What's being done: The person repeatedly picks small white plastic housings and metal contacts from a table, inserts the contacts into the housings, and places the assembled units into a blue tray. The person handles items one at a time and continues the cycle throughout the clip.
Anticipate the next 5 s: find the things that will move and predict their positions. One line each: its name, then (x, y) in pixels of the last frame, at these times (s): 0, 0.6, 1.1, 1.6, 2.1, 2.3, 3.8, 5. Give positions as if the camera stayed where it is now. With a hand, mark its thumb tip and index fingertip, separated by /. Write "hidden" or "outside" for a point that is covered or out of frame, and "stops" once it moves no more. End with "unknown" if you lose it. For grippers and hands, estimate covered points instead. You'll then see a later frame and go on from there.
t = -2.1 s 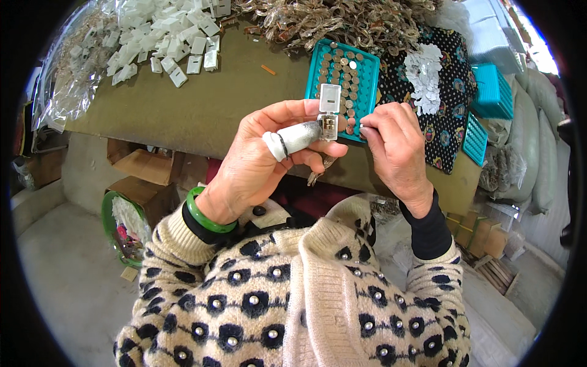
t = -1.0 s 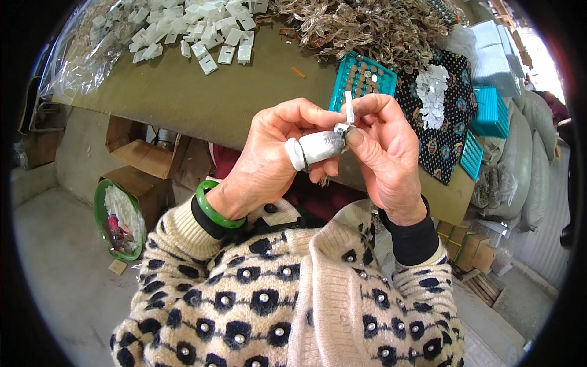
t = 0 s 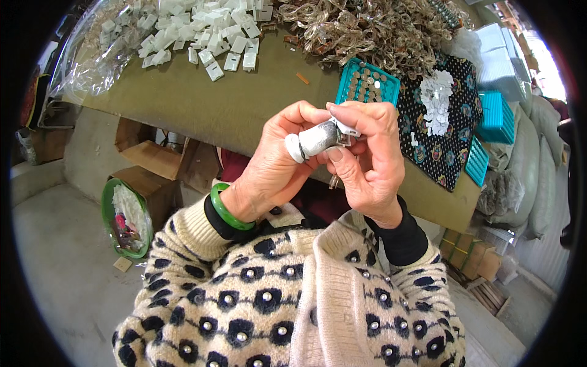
white plastic hinged housing: (344, 131) (349, 143) (332, 129) (336, 138) (339, 148) (346, 148) (314, 127) outside
coiled light wire with contact: (335, 180) (333, 183) (351, 163) hidden hidden hidden hidden hidden
left hand: (321, 128)/(322, 116) (336, 129)/(332, 136) (310, 124)/(320, 115) (320, 135)/(332, 121) (320, 140)/(337, 127) (329, 136)/(346, 127) (300, 119)/(316, 110) outside
right hand: (336, 140)/(338, 111) (334, 146)/(348, 122) (378, 152)/(386, 132) (413, 148)/(418, 146) (419, 143)/(421, 142) (401, 150)/(403, 146) (480, 246)/(435, 264) (546, 177)/(490, 229)

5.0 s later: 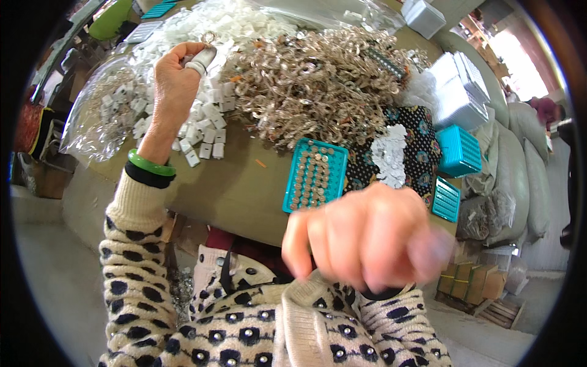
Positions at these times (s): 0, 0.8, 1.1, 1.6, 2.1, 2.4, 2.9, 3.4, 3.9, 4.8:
white plastic hinged housing: (210, 52) (215, 132) (222, 171) (234, 192) (247, 214) hidden hidden hidden (249, 193) (245, 205)
white plastic hinged housing: hidden hidden hidden hidden hidden hidden hidden (252, 169) (268, 180) (257, 181)
coiled light wire with contact: hidden hidden hidden (261, 232) (273, 243) hidden hidden hidden hidden hidden
coiled light wire with contact: hidden (273, 159) (270, 157) (269, 190) (301, 216) (284, 209) (253, 206) (265, 193) (299, 224) (299, 214)
left hand: (210, 53)/(208, 49) (264, 179)/(264, 167) (243, 171)/(245, 155) (241, 186)/(254, 191) (244, 182)/(258, 200) (236, 170)/(235, 175) (217, 159)/(222, 143) (239, 180)/(251, 165) (253, 197)/(261, 174) (256, 193)/(257, 182)
right hand: (437, 227)/(378, 280) (273, 140)/(262, 141) (270, 169)/(267, 167) (278, 195)/(278, 195) (278, 207)/(278, 200) (275, 204)/(274, 199) (259, 210)/(258, 202) (271, 197)/(271, 190) (289, 197)/(290, 193) (280, 196)/(279, 195)

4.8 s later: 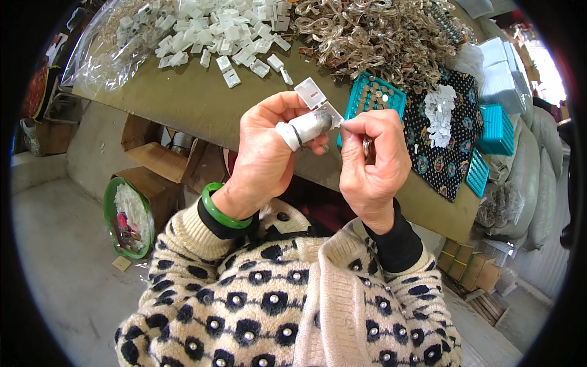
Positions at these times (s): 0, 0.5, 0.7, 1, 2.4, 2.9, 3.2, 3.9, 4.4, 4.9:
white plastic hinged housing: (301, 132) (296, 140) (290, 138) (280, 135) hidden hidden hidden (310, 142) (314, 148) hidden
white plastic hinged housing: (321, 105) (310, 105) (303, 103) (291, 92) (330, 145) (326, 137) (332, 117) (345, 124) (349, 134) (339, 120)
coiled light wire with contact: (367, 149) (346, 164) (349, 139) (335, 132) (327, 185) (326, 174) (310, 165) hidden hidden (341, 157)
button cell battery: hidden hidden hidden hidden hidden hidden (389, 104) (346, 135) (346, 143) hidden
left hand: (319, 118)/(319, 106) (294, 107)/(310, 100) (290, 105)/(307, 95) (279, 99)/(300, 91) (325, 152)/(328, 143) (325, 141)/(325, 133) (321, 126)/(329, 111) (340, 146)/(340, 119) (342, 151)/(343, 130) (321, 128)/(332, 114)
right hand: (346, 126)/(349, 124) (329, 133)/(331, 135) (327, 126)/(334, 125) (324, 130)/(323, 115) (391, 106)/(396, 102) (397, 104)/(395, 99) (394, 112)/(394, 103) (355, 139)/(353, 127) (353, 149)/(356, 143) (388, 105)/(388, 99)

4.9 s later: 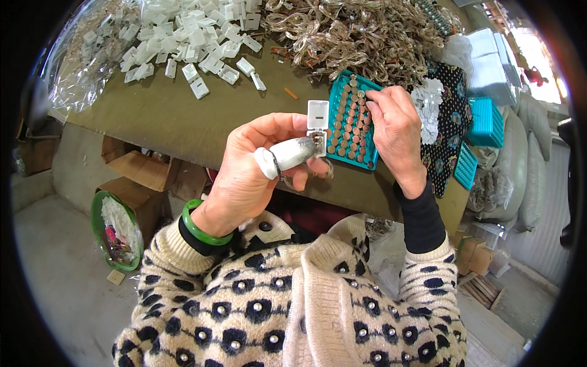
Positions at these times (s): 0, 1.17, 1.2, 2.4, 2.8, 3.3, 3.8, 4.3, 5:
white plastic hinged housing: (317, 129) (330, 136) (330, 138) (320, 148) (313, 158) (307, 148) (320, 150) (321, 156) (317, 159)
coiled light wire with contact: (321, 170) (328, 175) (328, 176) (311, 188) (301, 197) (308, 197) (315, 196) (304, 202) (298, 203)
small white plastic tab: hidden hidden hidden hidden hidden hidden hidden (391, 156) (329, 154)
left hand: (298, 141)/(309, 122) (311, 146)/(318, 128) (313, 147)/(320, 129) (297, 150)/(306, 136) (293, 144)/(298, 139) (279, 146)/(293, 127) (294, 154)/(317, 122) (293, 151)/(321, 131) (293, 149)/(316, 137)
right hand: (371, 104)/(371, 97) (340, 148)/(342, 140) (341, 149)/(342, 141) (327, 135)/(335, 129) (300, 162)/(308, 133) (352, 161)/(356, 137) (401, 149)/(404, 146) (396, 157)/(396, 153) (331, 155)/(338, 152)

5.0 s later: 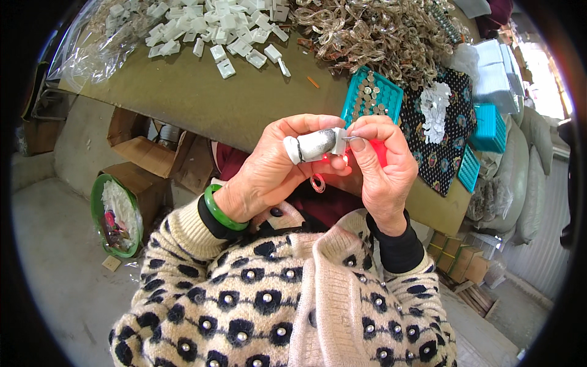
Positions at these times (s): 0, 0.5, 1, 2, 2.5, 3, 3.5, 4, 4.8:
white plastic hinged housing: (338, 141) (339, 146) (344, 128) (305, 143) (309, 152) (303, 132) (297, 111) (295, 123) (295, 139)
coiled light wire with contact: (317, 183) (324, 175) (325, 167) (326, 159) (324, 172) (327, 148) (322, 122) (321, 137) (315, 160)
coiled light wire with contact: hidden hidden hidden hidden outside (374, 12) (389, 45) (360, 132) (328, 119)
left hand: (317, 130)/(337, 122) (329, 139)/(338, 129) (328, 117)/(343, 109) (313, 105)/(325, 109) (328, 117)/(330, 116) (319, 91)/(330, 104) (311, 71)/(322, 67) (314, 83)/(326, 81) (309, 111)/(316, 116)
right hand: (351, 139)/(357, 137) (353, 148)/(355, 144) (360, 132)/(363, 130) (365, 2)/(368, 3) outside (406, 15)/(402, 7) (395, 48)/(392, 35) (362, 113)/(360, 102) (340, 128)/(343, 122)

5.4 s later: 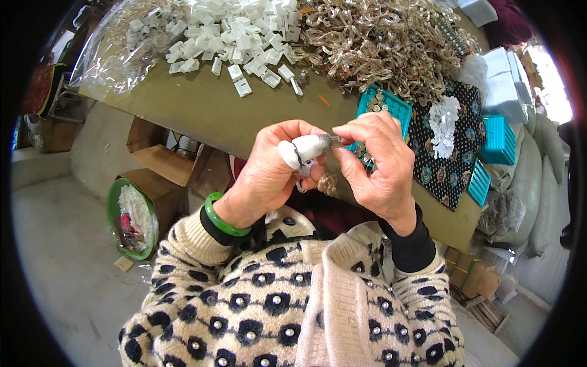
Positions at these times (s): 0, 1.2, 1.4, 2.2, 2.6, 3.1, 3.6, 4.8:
white plastic hinged housing: (306, 168) hidden hidden hidden hidden hidden (288, 137) (307, 154)
white plastic hinged housing: (291, 79) (306, 66) (312, 73) (341, 116) (343, 127) (332, 121) (326, 112) (315, 118)
coiled light wire with contact: (327, 183) (298, 135) (293, 127) (336, 161) (336, 169) (327, 163) hidden hidden
coiled light wire with contact: (338, 141) (329, 78) (336, 91) (364, 127) (353, 135) (339, 138) (332, 127) (331, 169)
left hand: (317, 135)/(323, 142) (288, 71)/(299, 53) (305, 90)/(313, 74) (323, 128)/(336, 108) (327, 138)/(335, 121) (324, 142)/(321, 119) (320, 132)/(317, 114) (302, 125)/(316, 111)
right hand: (345, 149)/(345, 132) (329, 80)/(328, 74) (339, 88)/(336, 76) (369, 134)/(374, 128) (361, 140)/(360, 137) (347, 145)/(348, 138) (344, 143)/(336, 134) (334, 150)/(337, 140)

